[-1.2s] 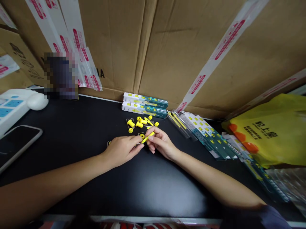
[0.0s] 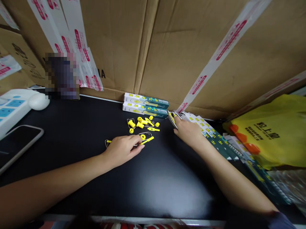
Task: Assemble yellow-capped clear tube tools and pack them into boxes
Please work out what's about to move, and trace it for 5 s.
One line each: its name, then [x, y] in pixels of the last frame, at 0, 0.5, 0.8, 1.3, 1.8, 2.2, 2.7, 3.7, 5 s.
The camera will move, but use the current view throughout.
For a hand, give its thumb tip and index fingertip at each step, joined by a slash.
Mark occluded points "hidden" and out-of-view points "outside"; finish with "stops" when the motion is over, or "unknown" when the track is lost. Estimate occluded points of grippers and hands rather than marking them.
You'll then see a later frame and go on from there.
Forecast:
yellow plunger rod with spring: [145, 141] [146, 142] [145, 141] [145, 140] [146, 138] [141, 142] [148, 141] [151, 152] [154, 134]
clear plastic tube: [173, 120] [177, 120] [162, 126] [169, 123] [168, 122] [164, 131] [170, 134] [167, 149] [172, 122]
left hand: [142, 145]/[139, 146] [140, 145]/[139, 145] [141, 144]/[139, 146] [140, 143]/[138, 145] [140, 142]/[138, 144] [132, 146]/[144, 136] [140, 142]/[148, 133] [140, 137]/[143, 136] [139, 133]/[142, 138]
right hand: [176, 129]/[176, 122] [175, 123]/[173, 112] [157, 128]/[157, 118] [166, 122]/[168, 119] [162, 126]/[163, 123] [152, 138]/[150, 134] [154, 138]/[148, 138] [145, 157]/[139, 152] [160, 127]/[160, 126]

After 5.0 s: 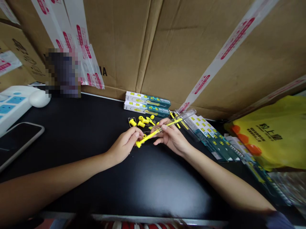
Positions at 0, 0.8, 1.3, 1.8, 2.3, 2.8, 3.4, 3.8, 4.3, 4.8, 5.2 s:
yellow plunger rod with spring: [155, 133] [162, 128] [163, 129] [166, 131] [166, 132] [167, 133] [167, 138] [162, 140] [152, 130] [150, 128] [144, 126]
clear plastic tube: [175, 122] [186, 116] [182, 121] [177, 126] [177, 128] [177, 129] [176, 136] [170, 137] [159, 130] [155, 129] [150, 127]
left hand: [140, 132]/[143, 138] [144, 136]/[142, 145] [145, 136]/[142, 144] [147, 139]/[143, 147] [148, 140]/[143, 148] [148, 140]/[144, 148] [148, 144]/[143, 150] [149, 143]/[141, 151] [137, 126]/[132, 133] [135, 123]/[130, 132] [130, 119]/[124, 127]
right hand: [162, 126]/[162, 126] [171, 120]/[171, 120] [163, 130]/[164, 126] [158, 138]/[157, 133] [155, 137]/[159, 135] [153, 140]/[158, 137] [152, 145]/[158, 140] [150, 145]/[153, 142] [158, 137]/[159, 128] [163, 129]/[163, 127] [151, 134]/[151, 132]

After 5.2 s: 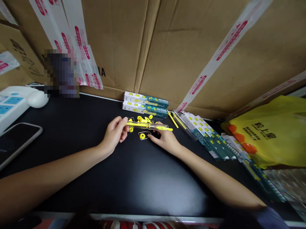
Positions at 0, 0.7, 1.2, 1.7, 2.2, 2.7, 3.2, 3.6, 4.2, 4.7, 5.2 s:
yellow plunger rod with spring: [142, 125] [141, 125] [134, 118] [134, 119] [135, 120] stops
clear plastic tube: [148, 126] [147, 126] [140, 119] [140, 120] [141, 121] [141, 121] [141, 121] [141, 122] stops
left hand: [128, 118]/[123, 127] [128, 118]/[123, 126] [120, 111]/[113, 119] [120, 112]/[114, 119] [121, 113]/[115, 120] [121, 113]/[115, 120] [121, 113]/[115, 120] [121, 113]/[115, 120] [122, 113]/[116, 120] [131, 123]/[120, 126] [132, 125]/[126, 121]
right hand: [150, 134]/[149, 131] [149, 132]/[148, 131] [157, 127]/[160, 126] [159, 126]/[161, 125] [159, 126]/[160, 125] [159, 127]/[159, 124] [159, 127]/[161, 125] [158, 128]/[159, 127] [157, 127]/[159, 127] [162, 123]/[165, 124] [161, 123]/[165, 124]

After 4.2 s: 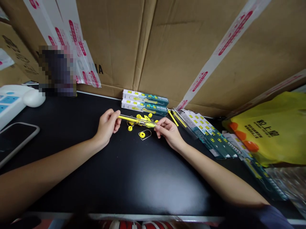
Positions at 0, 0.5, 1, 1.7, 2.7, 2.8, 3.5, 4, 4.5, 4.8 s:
yellow plunger rod with spring: [133, 120] [135, 120] [134, 120] [133, 122] [131, 116] [131, 115] [131, 117] [136, 122] [136, 124] [136, 126]
clear plastic tube: [140, 122] [142, 121] [142, 121] [141, 122] [137, 115] [137, 114] [138, 116] [142, 124] [143, 125] [143, 127]
large yellow sleeve cap: [139, 123] [139, 123] [139, 123] [139, 123] [139, 123] [139, 123] [156, 127] [172, 126] [167, 128] [166, 130]
left hand: [120, 112]/[115, 119] [129, 121]/[119, 125] [130, 123]/[125, 120] [132, 122]/[130, 122] [127, 116]/[126, 120] [126, 115]/[125, 119] [127, 117]/[126, 120] [133, 122]/[130, 124] [133, 124]/[131, 126] [134, 125]/[131, 127]
right hand: [156, 126]/[159, 126] [161, 121]/[165, 122] [161, 122]/[164, 123] [161, 125]/[162, 124] [155, 127]/[151, 123] [149, 129]/[146, 123] [154, 131]/[157, 127] [170, 128]/[176, 124] [166, 131]/[172, 127] [164, 132]/[170, 128]

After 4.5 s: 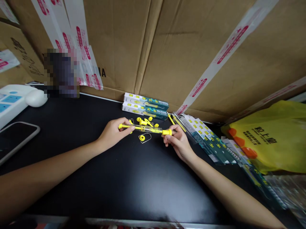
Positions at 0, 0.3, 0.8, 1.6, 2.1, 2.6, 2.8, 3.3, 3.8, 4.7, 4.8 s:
large yellow sleeve cap: [167, 132] [166, 134] [162, 137] [162, 137] [160, 129] [160, 128] [160, 129] [161, 132] [162, 134] stops
small yellow end cap: [156, 125] [156, 125] [156, 125] [156, 125] [160, 128] [165, 131] [167, 132] [166, 133] stops
right hand: [166, 135]/[171, 132] [164, 137]/[170, 133] [160, 140]/[165, 138] [161, 144]/[162, 135] [159, 130]/[154, 124] [161, 129]/[160, 126] [167, 132]/[167, 130] [166, 135]/[166, 132] stops

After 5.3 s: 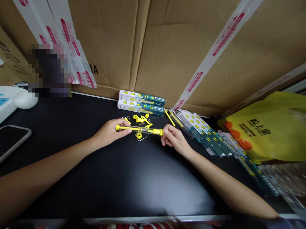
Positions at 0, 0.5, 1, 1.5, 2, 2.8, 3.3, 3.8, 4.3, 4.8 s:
small yellow end cap: [158, 142] [153, 151] [162, 145] [165, 131] [163, 132] [164, 133] [166, 132] [164, 131] stops
right hand: [164, 130]/[166, 136] [160, 134]/[164, 136] [158, 147]/[161, 144] [165, 133]/[167, 129] [162, 135]/[167, 132] [162, 136]/[163, 130] [166, 129]/[167, 128] [164, 133]/[164, 131] [163, 134]/[164, 131] [163, 130]/[165, 135]

